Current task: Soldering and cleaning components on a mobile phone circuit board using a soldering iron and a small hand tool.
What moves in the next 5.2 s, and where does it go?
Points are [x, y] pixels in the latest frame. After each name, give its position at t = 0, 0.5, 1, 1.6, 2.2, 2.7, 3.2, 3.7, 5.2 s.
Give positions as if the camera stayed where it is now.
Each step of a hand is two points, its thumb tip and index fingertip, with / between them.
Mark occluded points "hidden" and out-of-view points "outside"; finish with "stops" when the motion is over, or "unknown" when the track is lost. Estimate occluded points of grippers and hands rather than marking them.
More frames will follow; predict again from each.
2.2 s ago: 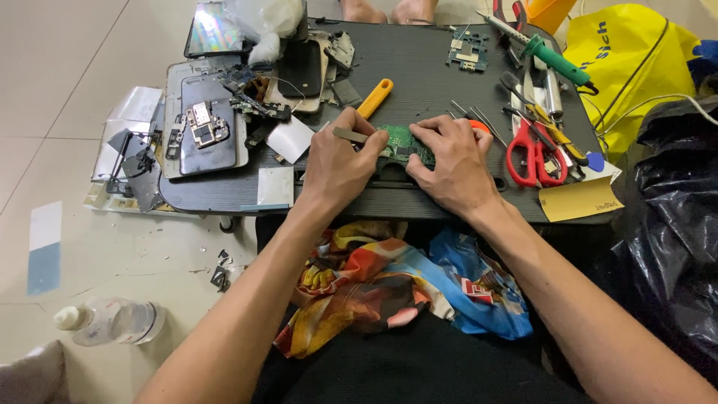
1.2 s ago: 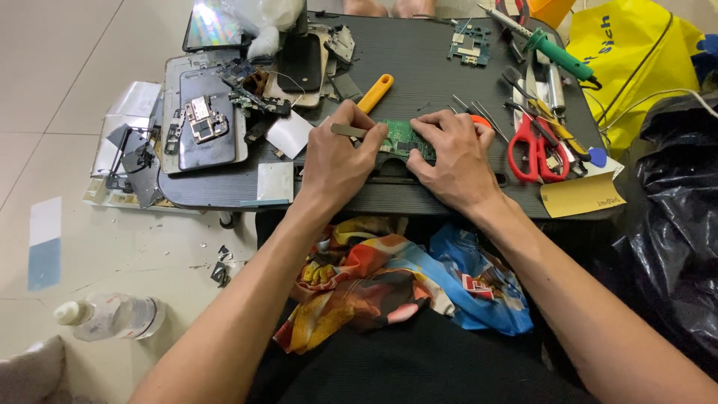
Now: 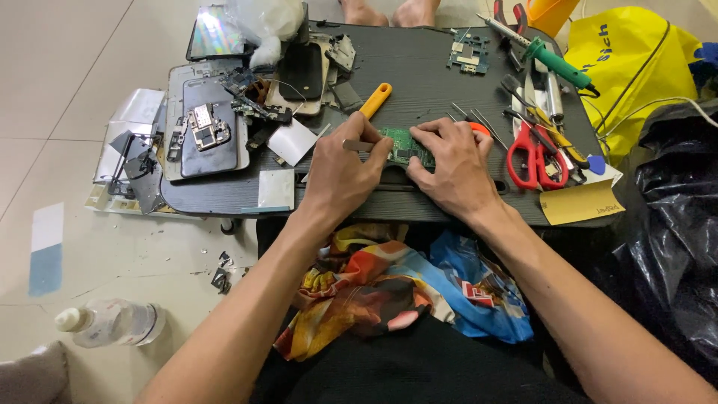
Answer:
metal tweezers: [367, 147] [368, 148] [379, 156] [370, 148] [366, 146] [361, 143] [362, 144] [366, 148] [370, 110]
left hand: [387, 143]/[379, 145] [388, 145]/[380, 145] [398, 150]/[388, 157] [391, 146]/[383, 146] [389, 143]/[381, 144] [386, 140]/[377, 140] [384, 139]/[376, 140] [387, 144]/[378, 144] [383, 133]/[381, 136]

